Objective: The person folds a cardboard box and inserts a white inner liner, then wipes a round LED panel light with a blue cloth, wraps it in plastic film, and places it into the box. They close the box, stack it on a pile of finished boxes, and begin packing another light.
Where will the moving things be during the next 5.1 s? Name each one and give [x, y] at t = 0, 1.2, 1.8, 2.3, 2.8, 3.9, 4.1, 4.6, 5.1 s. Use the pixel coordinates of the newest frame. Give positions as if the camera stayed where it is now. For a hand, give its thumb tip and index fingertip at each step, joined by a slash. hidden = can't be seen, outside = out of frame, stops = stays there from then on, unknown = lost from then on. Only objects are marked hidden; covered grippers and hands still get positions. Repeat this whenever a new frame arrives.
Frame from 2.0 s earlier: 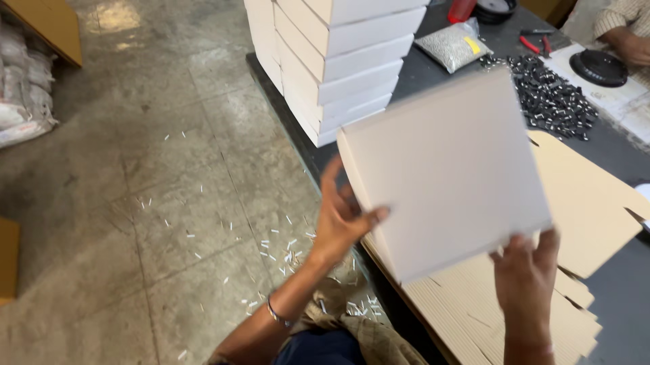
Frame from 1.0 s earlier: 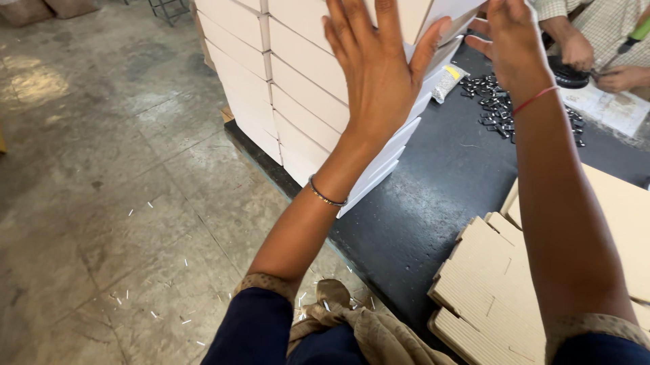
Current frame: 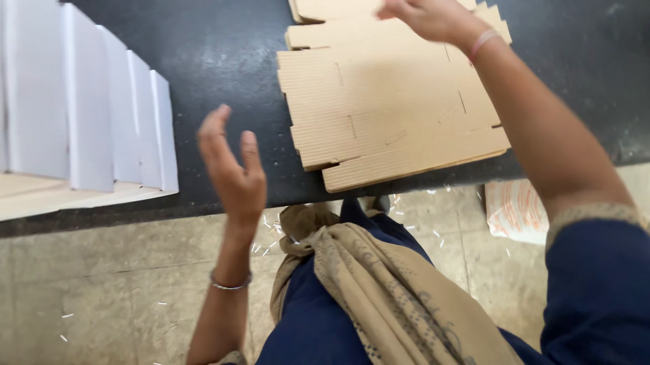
foldable brown and white cardboard box: [398, 89] [398, 89] [405, 78] [412, 85] [400, 80] [401, 87] [402, 86] [400, 93] [419, 109]
left hand: [251, 130]/[229, 106] [289, 134]/[266, 127] [298, 136]/[290, 130] [360, 146]/[352, 119] [387, 126]/[379, 123] [381, 63]/[373, 53] [375, 32]/[363, 44] [295, 25]/[315, 31] [384, 200]/[370, 178]
right hand: [401, 13]/[397, 17] [477, 78]/[505, 58] [497, 83]/[496, 69] [472, 109]/[485, 77] [433, 100]/[419, 101] [417, 58]/[421, 47] [431, 24]/[428, 40] outside/[472, 19] [442, 198]/[443, 175]

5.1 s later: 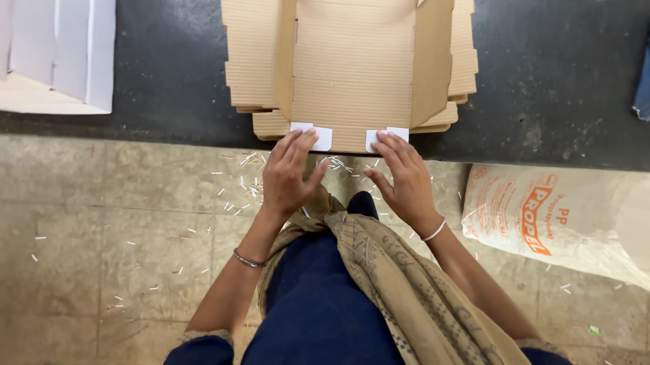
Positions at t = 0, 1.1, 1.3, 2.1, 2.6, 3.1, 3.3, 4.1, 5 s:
foldable brown and white cardboard box: [353, 61] [362, 42] [366, 43] [366, 48] [376, 48] [376, 44] [392, 35] [399, 44] [362, 20]
left hand: [318, 158]/[307, 133] outside outside [299, 16]/outside [329, 29]/[297, 1] [315, 38]/outside [320, 84]/[297, 68] [359, 109]/[347, 84] [342, 97]/[354, 95]
right hand: [372, 164]/[380, 142] [384, 117]/[375, 114] [381, 121]/[374, 118] [352, 132]/[329, 113] [349, 135]/[349, 131] [320, 119]/[329, 95] [370, 125]/[368, 101] [363, 113]/[379, 116] [441, 78]/[451, 79]

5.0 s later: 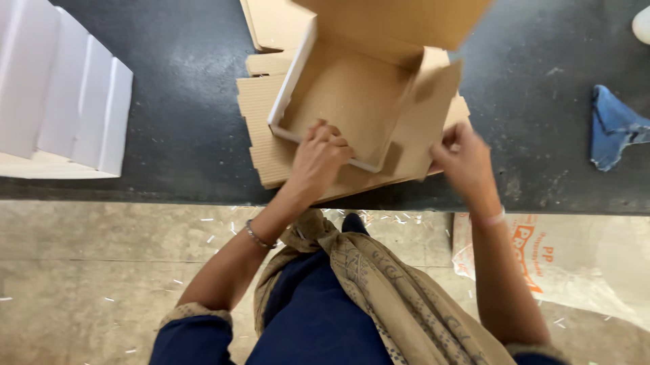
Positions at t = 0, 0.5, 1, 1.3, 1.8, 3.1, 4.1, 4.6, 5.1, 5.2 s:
foldable brown and white cardboard box: [355, 91] [381, 96] [377, 98] [373, 100] [364, 94] [327, 94] [315, 101] stops
round LED panel light: hidden hidden hidden hidden hidden hidden outside [487, 55] [541, 127] [541, 127]
blue cloth: [614, 127] [614, 127] [614, 127] [614, 127] [614, 127] [614, 127] [614, 127] [614, 127] [614, 127] [599, 130]
left hand: [340, 156]/[350, 153] [394, 173]/[367, 144] [381, 168]/[371, 157] [379, 165]/[372, 162] [366, 150]/[357, 121] [371, 176]/[376, 145] [285, 218]/[273, 211] [377, 185]/[376, 174] [473, 197]/[479, 188] [482, 203]/[486, 195]
right hand: [428, 141]/[437, 141] [442, 165]/[445, 128] [441, 140]/[436, 135] [442, 138]/[426, 139] [419, 115]/[395, 108] [395, 108]/[394, 80] outside [476, 98]/[471, 103] [573, 144]/[573, 147] [582, 130]/[592, 114]

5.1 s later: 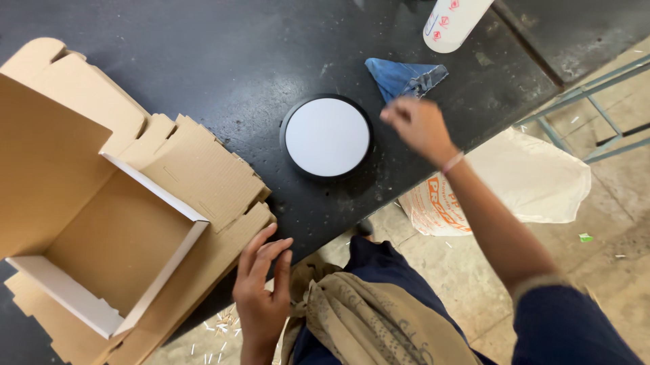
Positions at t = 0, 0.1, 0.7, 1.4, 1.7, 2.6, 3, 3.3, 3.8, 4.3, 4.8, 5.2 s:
blue cloth: [402, 79] [399, 91] outside [445, 2] [492, 28] outside [363, 102] [357, 127] [344, 112] [348, 107] [351, 106] [315, 132]
white bottle with red print: [455, 20] [455, 20] [455, 20] [435, 13] outside outside outside stops
left hand: [286, 253]/[287, 241] [299, 252]/[299, 241] [358, 195]/[353, 187] [384, 183]/[378, 174] [379, 193]/[372, 185] [318, 196]/[296, 195] [311, 165]/[282, 159] [321, 166]/[287, 154] [325, 165]/[291, 152] [325, 164]/[290, 151] [326, 164]/[292, 150] [291, 165]/[292, 148]
right hand: [383, 118]/[389, 117] [388, 98]/[385, 80] outside outside outside outside [352, 76]/[350, 68] [349, 126]/[335, 108] [334, 109]/[313, 99] [337, 106]/[315, 95] [344, 104]/[327, 96] [326, 140]/[303, 150]

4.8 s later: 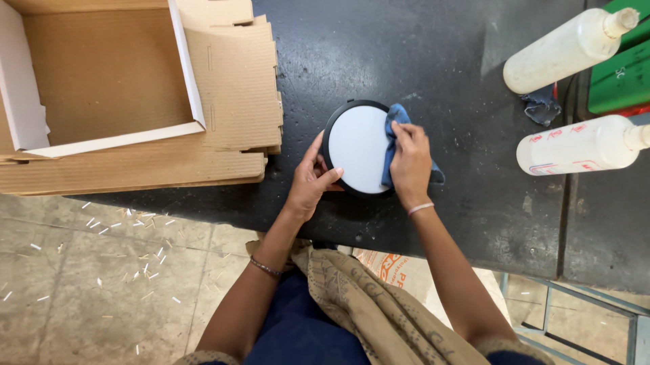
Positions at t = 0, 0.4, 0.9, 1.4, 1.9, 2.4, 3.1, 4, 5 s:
blue cloth: [402, 145] [358, 138] [401, 173] [392, 153] [386, 114] [383, 128] [368, 179] [385, 197] [473, 196]
left hand: [341, 171]/[324, 133] [313, 146]/[326, 131] [333, 163]/[319, 131] [332, 164]/[320, 133] [331, 166]/[318, 135] [335, 166]/[321, 135] [331, 159]/[319, 132] [325, 156]/[315, 130] [394, 219]/[396, 204]
right hand: [398, 138]/[391, 119] [359, 153]/[335, 144] [409, 177]/[400, 164] [378, 158]/[367, 143] [369, 114]/[358, 102] [374, 115]/[367, 104] [369, 186]/[356, 175] [384, 206]/[375, 194] [405, 302]/[403, 286]

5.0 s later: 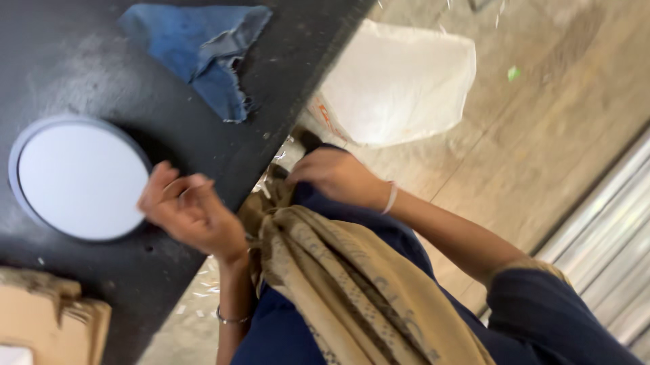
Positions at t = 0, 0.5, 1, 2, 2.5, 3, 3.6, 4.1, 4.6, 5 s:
clear plastic bag: hidden hidden hidden [364, 111] [256, 237] [293, 309] [272, 278] [282, 219] [273, 170] [212, 158]
left hand: [192, 179]/[169, 173] [318, 98]/[315, 73] [268, 149]/[266, 144] [362, 138]/[331, 122] [220, 285]/[223, 280] [233, 297]/[226, 293] [273, 245]/[268, 230] [256, 295]/[228, 286] [249, 239]/[235, 227] [211, 233]/[206, 234]
right hand: [318, 180]/[296, 178] [403, 107]/[401, 102] [365, 131]/[377, 129] [401, 111]/[408, 101] [342, 176]/[339, 168] [300, 321]/[276, 320] [296, 249]/[283, 256] [291, 260]/[222, 225] [270, 211]/[208, 174] [265, 168]/[184, 101]

